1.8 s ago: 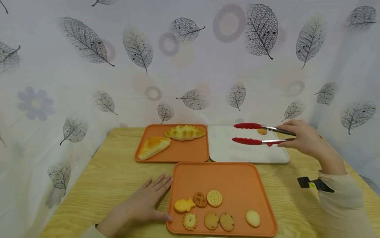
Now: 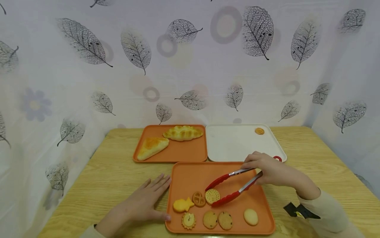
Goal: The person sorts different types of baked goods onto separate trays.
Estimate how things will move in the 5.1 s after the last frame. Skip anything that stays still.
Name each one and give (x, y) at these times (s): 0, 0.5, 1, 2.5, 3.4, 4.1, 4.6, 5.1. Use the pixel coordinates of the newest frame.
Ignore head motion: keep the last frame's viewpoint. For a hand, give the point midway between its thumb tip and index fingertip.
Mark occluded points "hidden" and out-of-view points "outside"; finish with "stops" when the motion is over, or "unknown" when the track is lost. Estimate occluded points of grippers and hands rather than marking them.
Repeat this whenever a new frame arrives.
red-tipped metal tongs: (240, 179) (248, 172) (266, 159) (299, 146) (300, 148) (279, 146) (255, 157) (235, 172)
round dotted cracker: (213, 196) (219, 187) (232, 167) (263, 144) stops
right hand: (246, 178) (253, 174) (270, 160) (303, 149) (305, 151) (286, 149) (262, 158) (241, 172)

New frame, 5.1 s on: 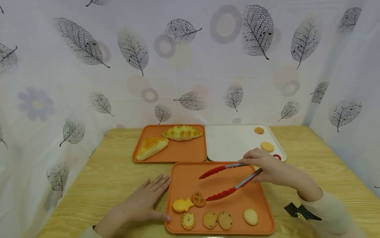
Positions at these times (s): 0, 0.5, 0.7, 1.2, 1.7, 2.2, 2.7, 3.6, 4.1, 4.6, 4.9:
red-tipped metal tongs: (237, 174) (230, 181) (228, 183) (229, 183) (232, 179) (243, 165) (258, 150) (272, 137) (274, 133) stops
brown pretzel-shaped cookie: (198, 199) (198, 199) (198, 199) (199, 199) (201, 195) (210, 176) (223, 154) (239, 133) (244, 130) stops
right hand: (243, 174) (235, 179) (233, 182) (234, 183) (237, 179) (249, 166) (263, 152) (278, 139) (280, 136) stops

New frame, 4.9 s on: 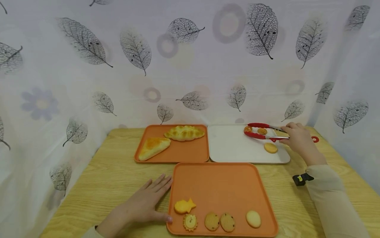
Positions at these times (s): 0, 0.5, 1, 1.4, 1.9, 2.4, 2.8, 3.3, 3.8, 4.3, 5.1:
red-tipped metal tongs: (275, 132) (276, 133) (277, 136) (281, 149) (289, 167) (293, 184) (298, 198) (299, 200) (296, 197) (293, 184) (297, 155)
plain pale oval cookie: (254, 219) (254, 219) (254, 219) (254, 219) (254, 219) (254, 219) (254, 219) (258, 215) (255, 207) (252, 194) (258, 158)
right hand: (281, 135) (282, 135) (283, 138) (289, 152) (297, 171) (300, 187) (304, 199) (304, 201) (302, 197) (300, 186) (306, 157)

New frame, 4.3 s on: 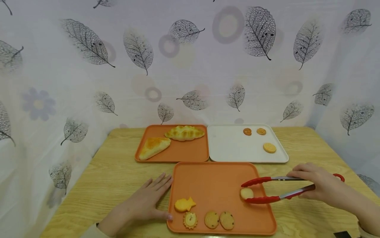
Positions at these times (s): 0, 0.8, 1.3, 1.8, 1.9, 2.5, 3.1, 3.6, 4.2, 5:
red-tipped metal tongs: (286, 186) (293, 157) (292, 147) (289, 145) (288, 145) (286, 146) (281, 145) (264, 151) (240, 170) (219, 185)
plain pale oval cookie: (246, 194) (253, 160) (256, 148) stops
right hand: (293, 189) (301, 160) (299, 150) (294, 147) (293, 148) (291, 149) (287, 147) (271, 153) (246, 169) (225, 186)

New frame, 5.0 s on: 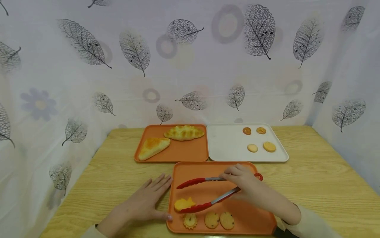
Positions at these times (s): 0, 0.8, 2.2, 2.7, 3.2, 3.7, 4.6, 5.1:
red-tipped metal tongs: (217, 188) (217, 191) (254, 145) (260, 136) (258, 132) (257, 133) (259, 134) (259, 146)
fish-shaped cookie: (184, 204) (184, 202) (220, 142) (231, 132) (232, 127) (233, 130) stops
right hand: (223, 189) (224, 192) (260, 149) (266, 139) (265, 135) (262, 134) (265, 138) (265, 150)

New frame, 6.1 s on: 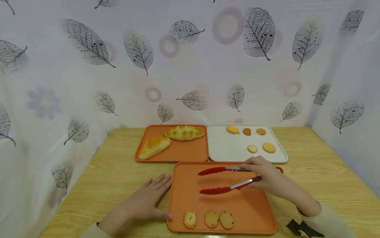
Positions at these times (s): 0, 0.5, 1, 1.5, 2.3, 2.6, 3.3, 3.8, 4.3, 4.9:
red-tipped metal tongs: (236, 177) (229, 192) (226, 194) (223, 197) (232, 179) (240, 167) (261, 149) (266, 148) (270, 148) (271, 148)
scalloped round cookie: (190, 219) (190, 219) (190, 219) (191, 218) (199, 194) (206, 177) (226, 152) (235, 150) (239, 150) (240, 150)
right hand: (243, 178) (235, 190) (231, 191) (228, 193) (238, 178) (247, 167) (267, 151) (273, 149) (275, 149) (276, 149)

